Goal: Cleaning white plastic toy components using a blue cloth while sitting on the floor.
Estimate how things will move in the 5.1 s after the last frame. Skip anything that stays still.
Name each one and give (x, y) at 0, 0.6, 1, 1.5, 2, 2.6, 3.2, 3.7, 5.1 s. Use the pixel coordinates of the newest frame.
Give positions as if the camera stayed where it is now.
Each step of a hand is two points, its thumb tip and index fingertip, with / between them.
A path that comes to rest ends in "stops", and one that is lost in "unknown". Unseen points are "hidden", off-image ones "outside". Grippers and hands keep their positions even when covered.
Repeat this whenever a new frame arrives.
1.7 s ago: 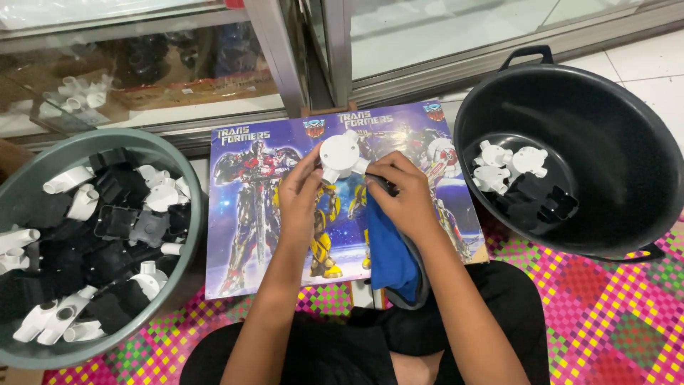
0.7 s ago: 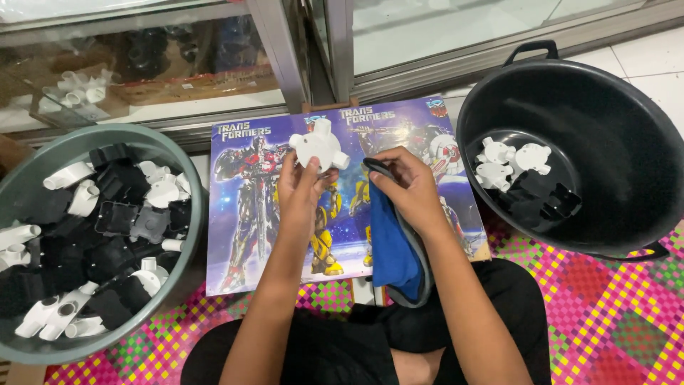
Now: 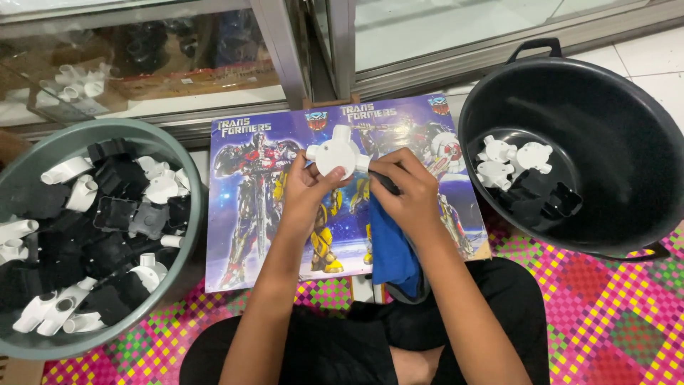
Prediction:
white round plastic three-way fitting: (337, 156) (333, 149) (333, 150) (334, 151) (334, 154) (340, 152) (341, 156) (339, 164) (341, 175)
left hand: (342, 168)/(325, 157) (335, 160)/(327, 150) (334, 160)/(326, 152) (334, 163)/(327, 146) (319, 160)/(310, 136) (318, 162)/(316, 129) (333, 171)/(320, 148) (352, 185)/(334, 156) (346, 192)/(348, 157)
right hand: (376, 168)/(368, 167) (371, 175)/(356, 166) (364, 178)/(370, 172) (366, 180)/(358, 173) (364, 183)/(358, 171) (368, 180)/(361, 171) (375, 180)/(370, 170) (391, 166)/(386, 158) (364, 168)/(358, 164)

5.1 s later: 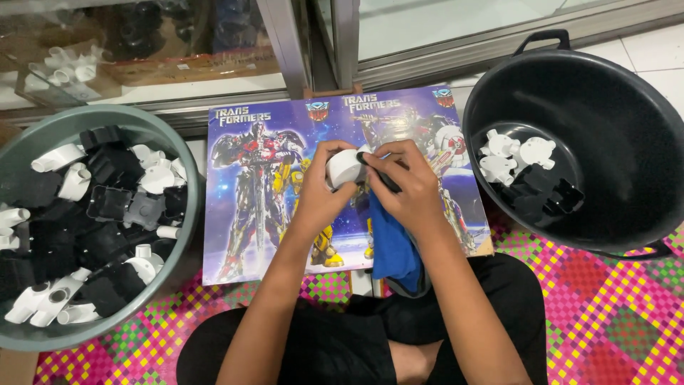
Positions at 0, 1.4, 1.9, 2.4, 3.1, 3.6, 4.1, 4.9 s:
left hand: (349, 185)/(352, 150) (354, 187)/(358, 154) (358, 185)/(358, 153) (367, 180)/(356, 154) (371, 178)/(359, 151) (357, 162)/(350, 142) (339, 156)/(346, 148) (338, 154)/(351, 149)
right hand: (369, 162)/(363, 158) (381, 159)/(375, 157) (384, 155)/(379, 153) (385, 155)/(380, 152) (374, 162)/(368, 160) stops

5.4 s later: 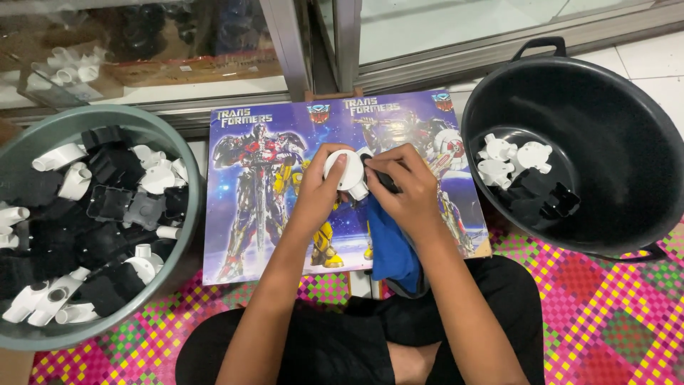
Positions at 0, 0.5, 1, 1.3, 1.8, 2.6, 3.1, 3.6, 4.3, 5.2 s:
left hand: (341, 155)/(352, 152) (344, 156)/(354, 152) (339, 153)/(352, 151) (338, 153)/(353, 151) (338, 153)/(353, 153) (339, 155)/(353, 153) (341, 157)/(355, 155) (363, 177)/(348, 154) (344, 163)/(363, 157) (332, 158)/(360, 163)
right hand: (369, 164)/(366, 163) (371, 164)/(368, 163) (369, 166)/(367, 165) (376, 163)/(372, 165) (371, 166)/(369, 170) (373, 164)/(371, 168) (379, 159)/(378, 158) (381, 156)/(381, 156) (365, 175)/(363, 176) (376, 167)/(371, 167)

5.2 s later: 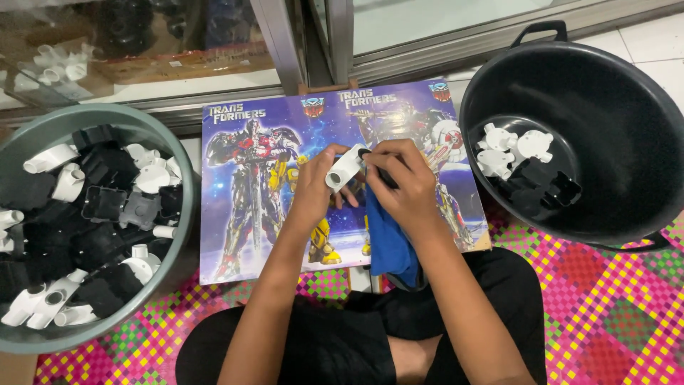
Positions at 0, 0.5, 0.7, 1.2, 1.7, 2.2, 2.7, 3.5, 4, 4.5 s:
left hand: (326, 150)/(355, 154) (320, 145)/(356, 161) (319, 147)/(356, 162) (314, 145)/(357, 164) (284, 151)/(352, 162) (326, 155)/(348, 156) (318, 156)/(344, 145) (326, 155)/(343, 136) (331, 156)/(341, 137) (334, 156)/(342, 140)
right hand: (371, 159)/(366, 159) (376, 156)/(368, 157) (370, 162)/(363, 163) (376, 158)/(368, 158) (367, 165)/(360, 166) (365, 166)/(363, 167) (369, 161)/(366, 160) (361, 178)/(353, 182) stops

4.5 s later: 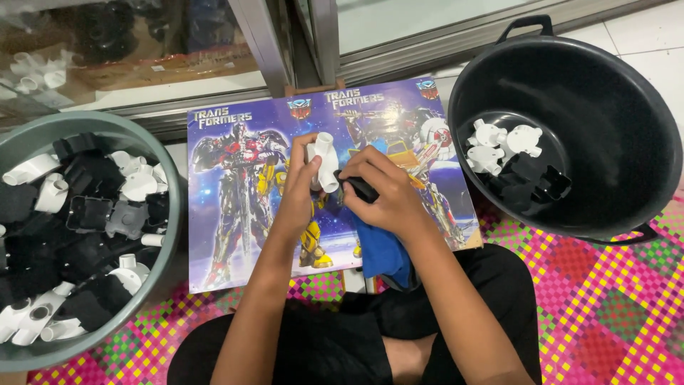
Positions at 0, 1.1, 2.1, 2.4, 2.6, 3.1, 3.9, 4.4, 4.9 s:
left hand: (317, 156)/(326, 139) (328, 159)/(333, 143) (325, 157)/(336, 152) (331, 160)/(337, 155) (327, 158)/(336, 155) (320, 156)/(334, 155) (315, 153)/(330, 149) (310, 149)/(328, 147) (316, 156)/(315, 134)
right hand: (344, 178)/(340, 179) (354, 164)/(347, 166) (349, 177)/(338, 182) (346, 184)/(334, 190) (347, 181)/(334, 185) (353, 167)/(348, 164) (342, 181)/(341, 179) (340, 185)/(339, 181) (358, 163)/(353, 163)

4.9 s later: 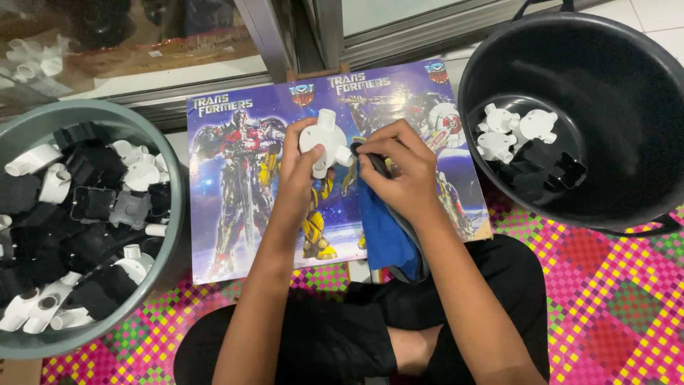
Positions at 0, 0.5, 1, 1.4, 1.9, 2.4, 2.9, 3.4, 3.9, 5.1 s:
white round plastic three-way fitting: (325, 143) (324, 140) (329, 144) (323, 142) (322, 144) (329, 149) (329, 149) (331, 154) stops
left hand: (320, 143)/(319, 119) (325, 140)/(310, 123) (332, 146)/(310, 124) (330, 142)/(323, 131) (334, 146)/(311, 132) (318, 141)/(317, 141) (326, 143)/(326, 123) (329, 147)/(327, 133) (341, 152)/(336, 128) (357, 168)/(340, 134)
right hand: (364, 150)/(358, 151) (367, 155)/(359, 161) (361, 150)/(357, 153) (349, 165)/(342, 165) (358, 156)/(349, 156) (358, 155)/(357, 160) (349, 160)/(350, 163) (355, 158)/(354, 165) (366, 144)/(362, 151) (361, 147)/(355, 150)

